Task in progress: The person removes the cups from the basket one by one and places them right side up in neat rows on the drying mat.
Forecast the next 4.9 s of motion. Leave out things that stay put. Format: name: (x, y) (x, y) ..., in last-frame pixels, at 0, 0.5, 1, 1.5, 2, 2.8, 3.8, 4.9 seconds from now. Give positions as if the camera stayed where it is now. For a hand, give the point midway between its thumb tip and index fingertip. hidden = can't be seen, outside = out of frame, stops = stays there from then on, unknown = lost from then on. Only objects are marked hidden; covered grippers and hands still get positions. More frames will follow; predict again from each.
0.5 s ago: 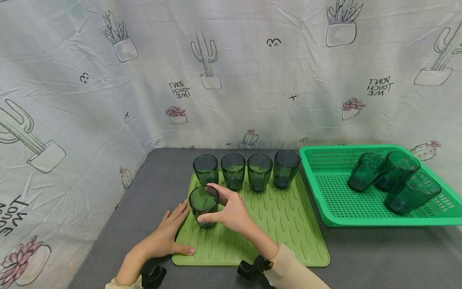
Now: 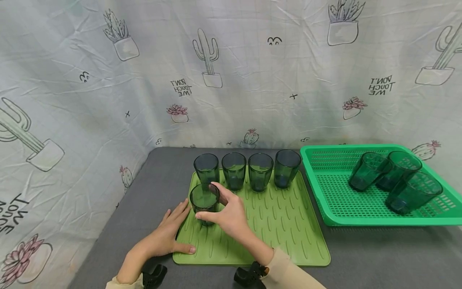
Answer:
right hand: (200, 199) (199, 199) (199, 200) (201, 197) (237, 190) (424, 186) (419, 182) (416, 182)

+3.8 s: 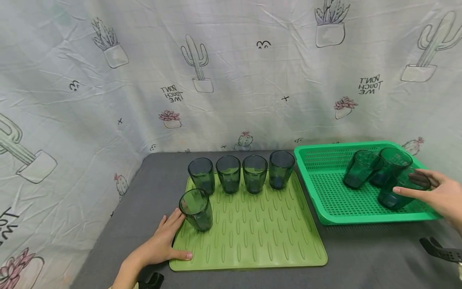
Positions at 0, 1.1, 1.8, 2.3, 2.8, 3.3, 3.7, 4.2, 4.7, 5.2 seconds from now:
dark green glass cup: (403, 189) (401, 191) (401, 190) (401, 191) (401, 191) (400, 186) (385, 175) (357, 179) (335, 171) (277, 195)
right hand: (411, 177) (408, 178) (408, 178) (408, 178) (408, 178) (401, 175) (389, 170) (361, 175) (340, 171) (275, 188)

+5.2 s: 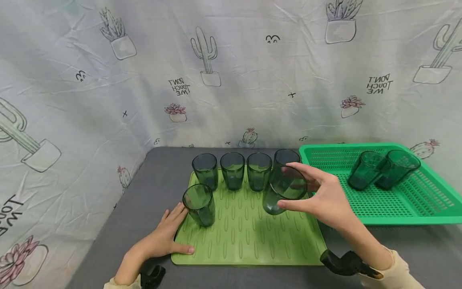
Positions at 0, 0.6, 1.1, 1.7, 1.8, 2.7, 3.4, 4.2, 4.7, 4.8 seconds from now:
dark green glass cup: (284, 189) (238, 197) (232, 202) stops
right hand: (281, 184) (232, 191) (226, 196) (224, 196) (225, 196) (225, 196) (224, 196) (225, 196) (227, 190) (229, 188)

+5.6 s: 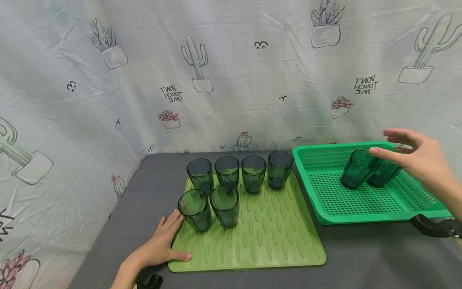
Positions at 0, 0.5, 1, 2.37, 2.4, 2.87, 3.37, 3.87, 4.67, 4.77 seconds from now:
dark green glass cup: (386, 169) (386, 169) (388, 167) (385, 168) (385, 169) (385, 170) (386, 172) (385, 173) (384, 176) (381, 177)
right hand: (376, 144) (400, 158) (402, 163) (392, 160) (392, 159) (392, 162) (396, 164) (389, 165) (392, 170) (389, 172)

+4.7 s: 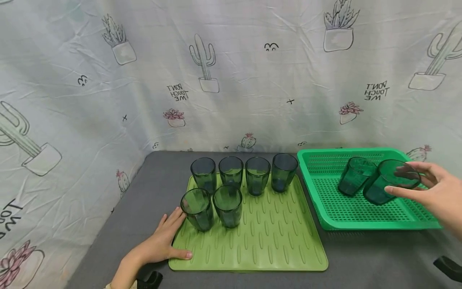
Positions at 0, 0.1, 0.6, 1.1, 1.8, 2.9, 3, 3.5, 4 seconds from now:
dark green glass cup: (391, 181) (388, 182) (371, 178) (335, 181) (298, 187) (260, 206) stops
right hand: (398, 176) (395, 178) (375, 176) (341, 178) (300, 183) (258, 202) stops

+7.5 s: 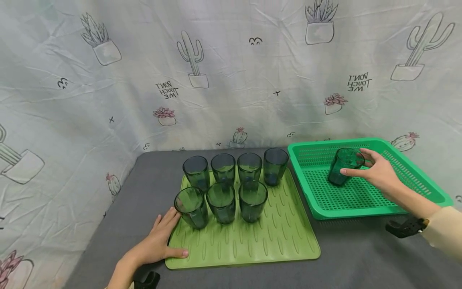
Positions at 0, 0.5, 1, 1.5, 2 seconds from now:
dark green glass cup: (346, 166) (346, 166) (346, 166) (345, 167) (353, 160)
right hand: (353, 159) (350, 159) (351, 159) (350, 160) (361, 152)

